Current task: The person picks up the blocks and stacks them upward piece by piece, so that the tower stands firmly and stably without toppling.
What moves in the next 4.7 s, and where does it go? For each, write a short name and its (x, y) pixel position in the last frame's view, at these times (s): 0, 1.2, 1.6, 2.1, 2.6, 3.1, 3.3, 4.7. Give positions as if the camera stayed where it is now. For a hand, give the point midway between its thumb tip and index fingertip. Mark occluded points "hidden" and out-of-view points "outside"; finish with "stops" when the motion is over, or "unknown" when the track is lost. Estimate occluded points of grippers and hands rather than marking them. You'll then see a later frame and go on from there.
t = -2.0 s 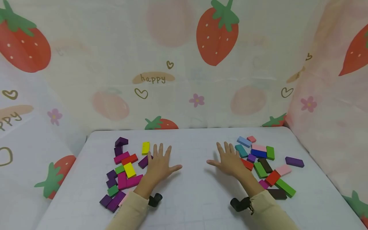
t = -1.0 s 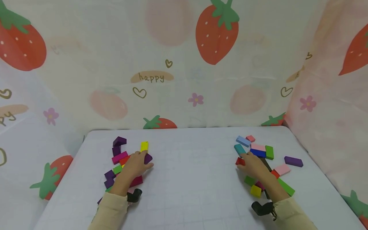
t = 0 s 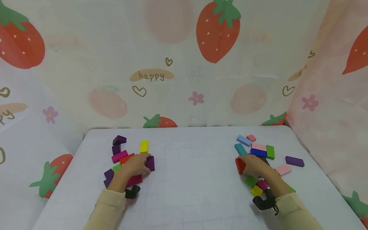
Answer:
dark purple rectangular block: (150, 164) (169, 162) stops
red rectangular block: (240, 165) (196, 161) (185, 161) (179, 161) stops
left hand: (151, 161) (170, 159) (170, 159) (171, 159) (171, 158) (171, 159) (171, 158) (146, 145)
right hand: (234, 163) (192, 158) (182, 158) (176, 158) (176, 158) (175, 159) (175, 158) (232, 148)

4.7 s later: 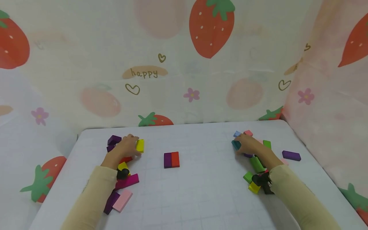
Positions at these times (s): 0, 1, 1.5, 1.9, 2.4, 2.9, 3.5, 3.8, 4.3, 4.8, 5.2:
yellow rectangular block: (140, 146) (141, 146) (147, 144) (154, 144) (165, 146) (177, 151) (183, 155) (183, 157) stops
teal rectangular block: (236, 145) (236, 146) (232, 147) (225, 148) (218, 150) (208, 151) (197, 153) (193, 155) (190, 157) stops
left hand: (141, 144) (143, 144) (149, 143) (155, 142) (166, 144) (177, 149) (182, 152) (183, 154) stops
right hand: (229, 144) (231, 143) (226, 145) (219, 146) (213, 147) (204, 149) (194, 151) (190, 153) (187, 155) stops

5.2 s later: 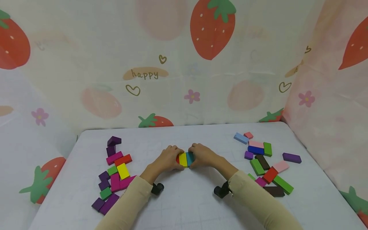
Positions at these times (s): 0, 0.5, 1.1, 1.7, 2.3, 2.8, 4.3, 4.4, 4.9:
light blue rectangular block: (241, 138) (241, 138) (241, 138) (241, 138) (241, 138) (237, 137) (229, 139) (225, 139) (204, 139)
left hand: (183, 157) (182, 158) (183, 158) (183, 158) (180, 157) (175, 155) (167, 158) stops
right hand: (187, 157) (187, 157) (187, 157) (187, 156) (201, 142) (230, 133) (226, 138) (223, 138) (204, 137)

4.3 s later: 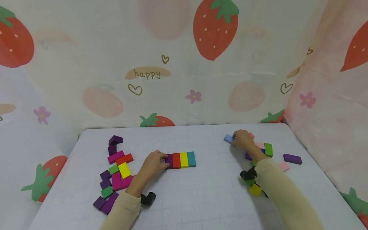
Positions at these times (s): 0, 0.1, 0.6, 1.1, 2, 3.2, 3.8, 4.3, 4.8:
light blue rectangular block: (230, 139) (226, 139) (205, 139) (196, 141) (179, 144) (171, 150) stops
right hand: (227, 139) (224, 139) (205, 137) (195, 139) (179, 142) (171, 147) (172, 147) (172, 147) (174, 144)

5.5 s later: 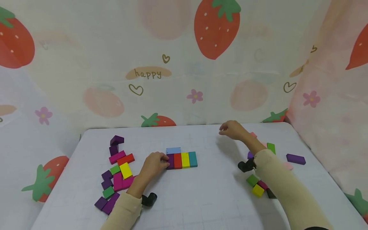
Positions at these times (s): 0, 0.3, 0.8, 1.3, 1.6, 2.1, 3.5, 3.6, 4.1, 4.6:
light pink rectangular block: (259, 144) (258, 144) (258, 143) (257, 143) (257, 143) (257, 143) (256, 143) (256, 143) (250, 139) (237, 136)
right hand: (215, 131) (235, 135) (254, 142) (251, 142) (251, 142) (252, 142) (251, 142) (251, 142) (246, 139) (233, 137)

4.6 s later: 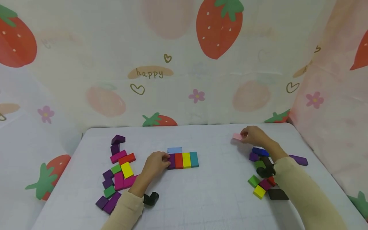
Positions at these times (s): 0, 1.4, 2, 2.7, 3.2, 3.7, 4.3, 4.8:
light pink rectangular block: (239, 137) (197, 142) (189, 147) stops
right hand: (235, 137) (195, 141) (187, 146) (191, 142) (188, 145) (188, 145) (192, 142) (231, 143)

